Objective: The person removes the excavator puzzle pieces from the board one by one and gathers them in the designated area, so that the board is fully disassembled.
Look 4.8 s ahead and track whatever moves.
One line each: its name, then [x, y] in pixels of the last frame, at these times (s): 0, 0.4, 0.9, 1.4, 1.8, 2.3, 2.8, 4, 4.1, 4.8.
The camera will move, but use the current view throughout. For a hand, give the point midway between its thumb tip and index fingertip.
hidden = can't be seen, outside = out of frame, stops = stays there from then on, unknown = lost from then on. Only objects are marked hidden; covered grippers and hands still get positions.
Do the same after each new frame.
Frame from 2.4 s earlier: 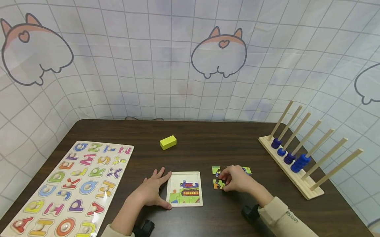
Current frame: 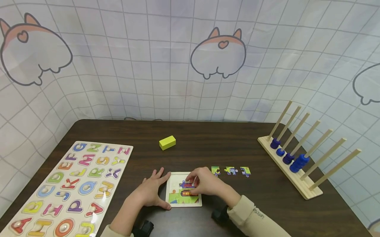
purple and red excavator jigsaw piece: [184, 186] [184, 186] [184, 186] [184, 186] [184, 186] [185, 185] [191, 184] [221, 177] [224, 179] [234, 182]
right hand: [188, 185] [185, 185] [184, 186] [183, 185] [184, 185] [185, 184] [190, 182] [220, 179] [222, 179] [232, 181]

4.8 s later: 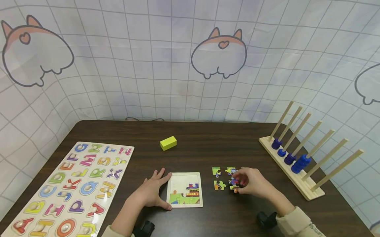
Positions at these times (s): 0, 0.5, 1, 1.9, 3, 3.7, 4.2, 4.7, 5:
right hand: [233, 182] [234, 182] [233, 182] [225, 179] [197, 184] [193, 187] stops

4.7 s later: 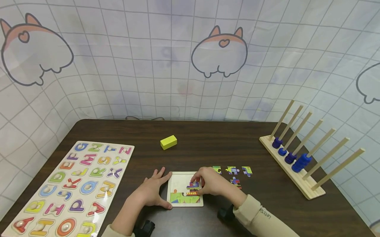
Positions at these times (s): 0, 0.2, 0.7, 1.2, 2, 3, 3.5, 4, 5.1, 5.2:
blue and purple striped jigsaw piece: [194, 186] [194, 186] [199, 186] [207, 186] [226, 183] [250, 183] stops
right hand: [193, 186] [193, 186] [198, 185] [206, 184] [224, 181] [247, 181] [249, 182] [248, 182] [222, 182] [218, 182]

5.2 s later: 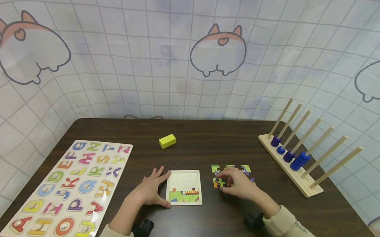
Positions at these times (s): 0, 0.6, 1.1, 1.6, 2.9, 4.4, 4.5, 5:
green corner jigsaw piece with blue triangle: [174, 196] [174, 196] [174, 196] [174, 196] [175, 196] [183, 196] [187, 195] [201, 196]
right hand: [217, 181] [196, 183] [184, 186] [177, 191] [177, 192] [184, 192] [189, 192] [201, 193]

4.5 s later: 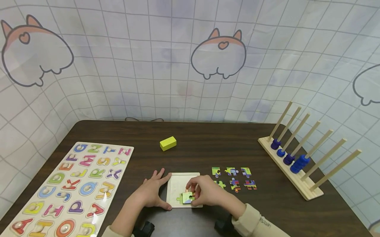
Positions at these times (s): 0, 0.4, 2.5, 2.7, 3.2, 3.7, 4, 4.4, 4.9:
green corner jigsaw piece with blue triangle: [188, 197] [201, 198] [220, 202] stops
right hand: [189, 194] [202, 195] [212, 197] [208, 196] [195, 196] [185, 195] stops

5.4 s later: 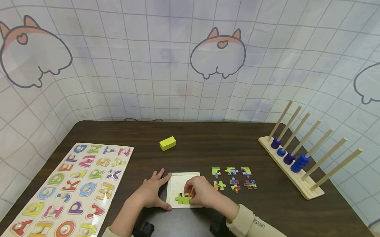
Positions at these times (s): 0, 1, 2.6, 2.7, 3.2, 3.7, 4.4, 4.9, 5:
green jigsaw piece with orange track: [183, 199] [193, 196] [238, 200] [238, 201] [240, 204] [240, 203] [239, 204] hidden hidden
right hand: [187, 196] [197, 191] [238, 196] [239, 197] [241, 198] [241, 198] [233, 195] [217, 194] [214, 193]

